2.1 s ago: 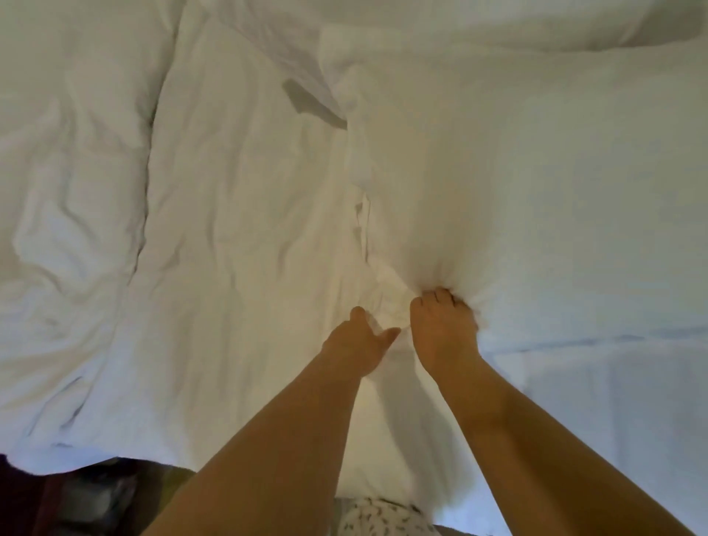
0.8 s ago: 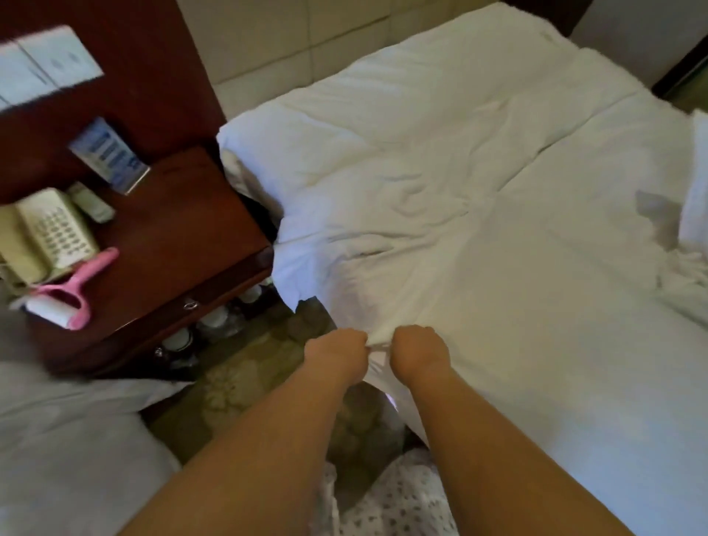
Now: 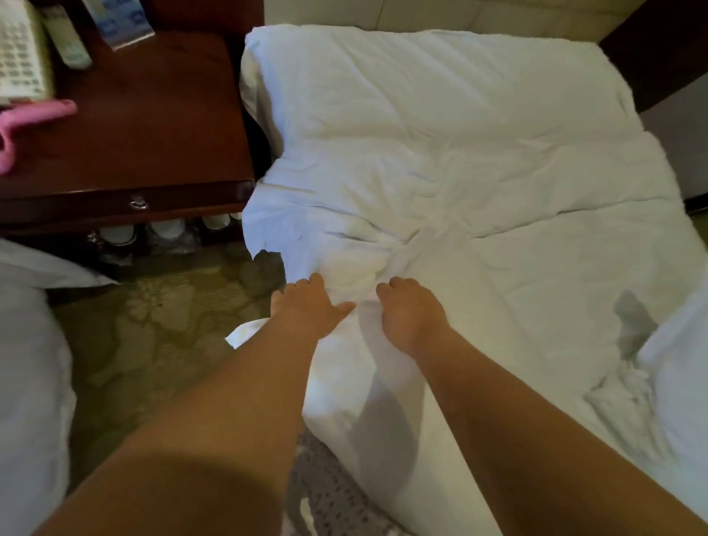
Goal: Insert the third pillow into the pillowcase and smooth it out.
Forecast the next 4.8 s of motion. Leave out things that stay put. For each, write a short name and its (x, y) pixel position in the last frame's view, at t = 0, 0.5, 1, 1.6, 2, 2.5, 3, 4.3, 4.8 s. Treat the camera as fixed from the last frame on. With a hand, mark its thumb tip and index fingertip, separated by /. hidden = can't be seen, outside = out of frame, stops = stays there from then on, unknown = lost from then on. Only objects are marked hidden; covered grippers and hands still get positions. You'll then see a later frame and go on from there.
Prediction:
white pillow in pillowcase: (442, 398) (436, 399) (428, 398) (672, 214) (486, 223) (467, 202) (432, 159) outside outside
left hand: (355, 299)/(316, 281) (392, 308)/(363, 321) (463, 298)/(439, 326) unknown
right hand: (387, 302)/(382, 292) (402, 302)/(395, 288) (484, 289)/(478, 294) unknown

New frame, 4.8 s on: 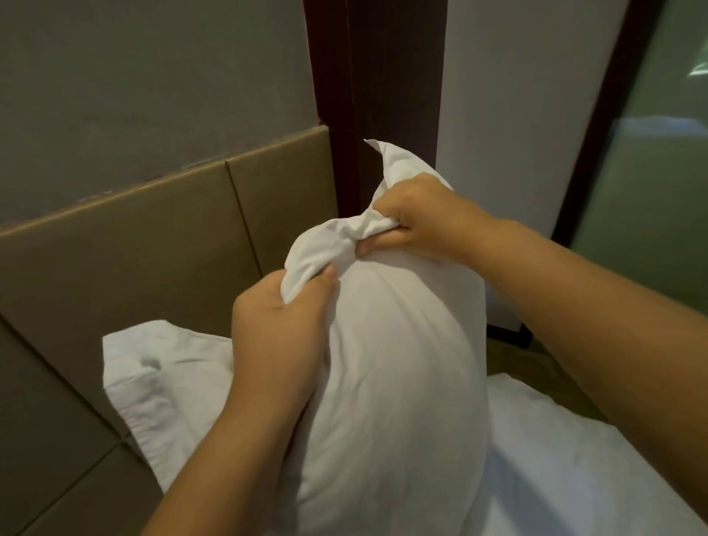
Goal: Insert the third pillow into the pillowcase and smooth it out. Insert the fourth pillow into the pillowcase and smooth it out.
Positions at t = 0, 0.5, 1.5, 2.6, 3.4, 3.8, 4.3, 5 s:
white pillow in pillowcase: (371, 398) (375, 406) (322, 387) (389, 505) stops
left hand: (324, 266)/(323, 293) (316, 325)/(312, 330) (168, 323)/(170, 317) unknown
right hand: (351, 245)/(376, 235) (373, 286)/(385, 276) (282, 295)/(278, 282) unknown

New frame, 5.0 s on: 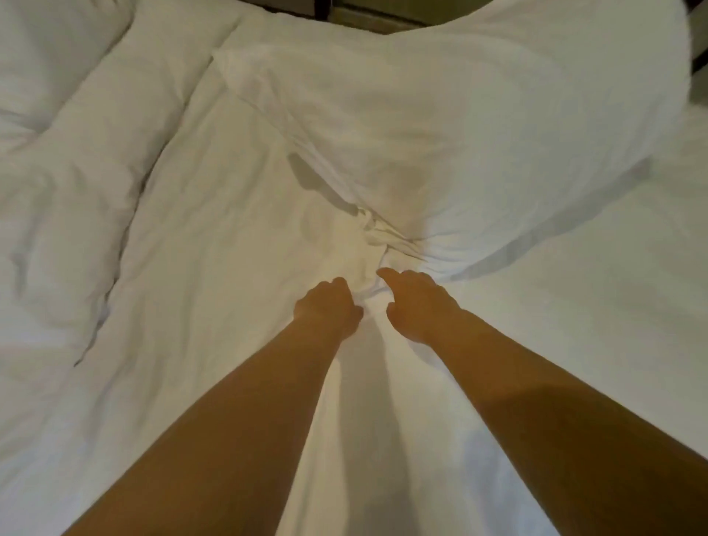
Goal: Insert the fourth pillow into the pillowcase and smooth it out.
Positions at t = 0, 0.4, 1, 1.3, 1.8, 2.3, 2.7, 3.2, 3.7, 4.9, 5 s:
white pillow in pillowcase: (465, 133) (485, 137) (547, 221) (472, 407) outside outside outside outside hidden hidden hidden
left hand: (359, 300)/(340, 292) (380, 320)/(372, 320) (447, 445)/(446, 438) outside outside outside outside outside unknown
right hand: (393, 298)/(379, 265) (405, 324)/(378, 287) (469, 435)/(459, 434) outside outside outside outside outside unknown

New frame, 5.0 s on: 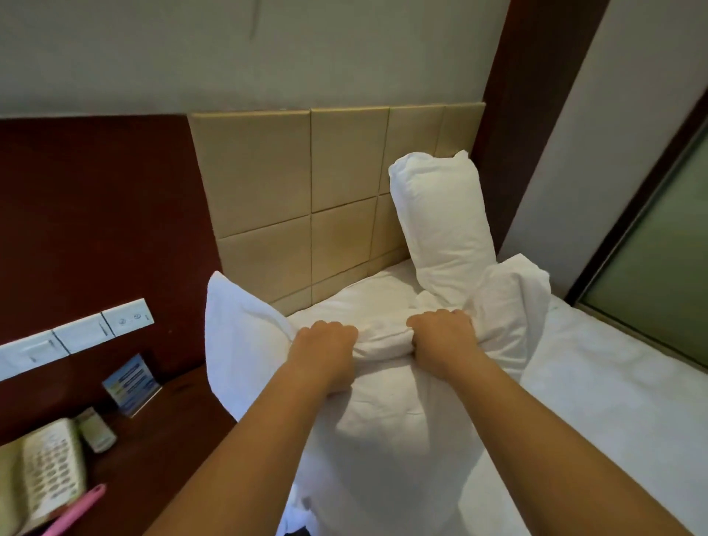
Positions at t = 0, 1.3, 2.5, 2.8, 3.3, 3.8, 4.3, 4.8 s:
white pillow in pillowcase: (382, 414) (365, 222) (328, 229) (327, 247) (327, 247) (327, 247) (334, 301) (343, 294)
left hand: (345, 363)/(349, 348) (339, 186)/(349, 187) (298, 152)/(299, 156) (305, 187)/(308, 180) (311, 399)/(313, 390) (300, 377)/(305, 366) (291, 363)/(292, 357) (311, 382)/(313, 382)
right hand: (415, 338)/(410, 333) (390, 169)/(386, 167) (358, 169)/(353, 152) (348, 197)/(347, 193) (352, 369)/(352, 362) (331, 379)/(329, 370) (308, 367)/(305, 350) (319, 371)/(316, 375)

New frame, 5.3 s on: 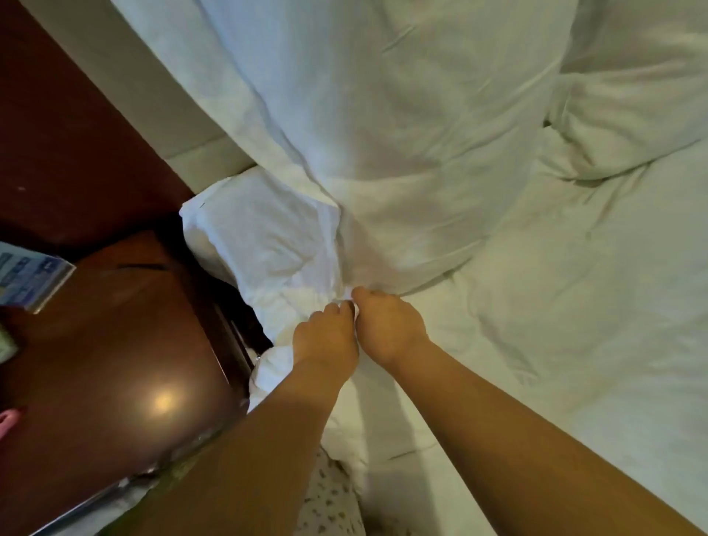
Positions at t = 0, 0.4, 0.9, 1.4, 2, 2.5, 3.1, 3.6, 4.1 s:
white pillow in pillowcase: (387, 99) (383, 87) (383, 87) (422, 72) (385, 102) (379, 104) outside stops
left hand: (346, 326)/(349, 310) (460, 320)/(458, 312) (552, 240)/(541, 240) (500, 145)/(493, 126) (477, 162)/(460, 162) (499, 159)/(482, 171) (579, 94)/(577, 91) outside unknown
right hand: (363, 309)/(358, 306) (499, 303)/(491, 292) (584, 258)/(575, 251) (533, 179)/(524, 167) (481, 172)/(482, 139) (499, 183)/(491, 186) (584, 119)/(562, 127) outside outside

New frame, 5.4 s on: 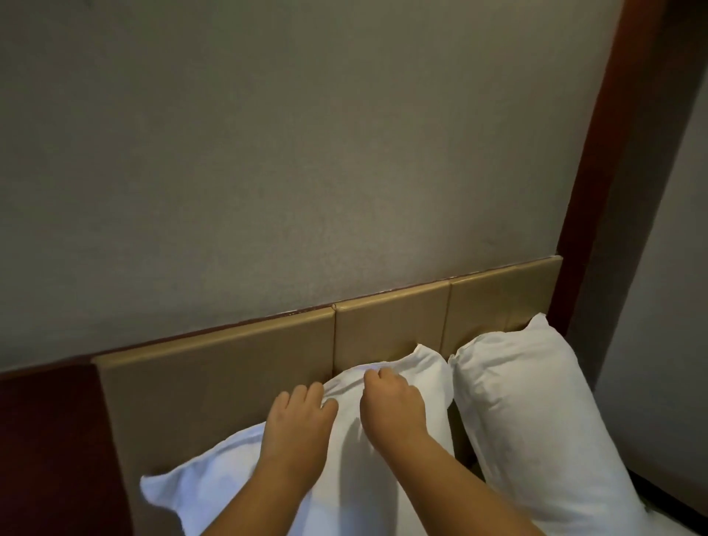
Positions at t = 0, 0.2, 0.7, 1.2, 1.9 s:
left hand: (328, 444)/(333, 417) (292, 482)/(303, 448) outside outside outside
right hand: (354, 399)/(361, 369) (337, 455)/(344, 434) outside outside outside

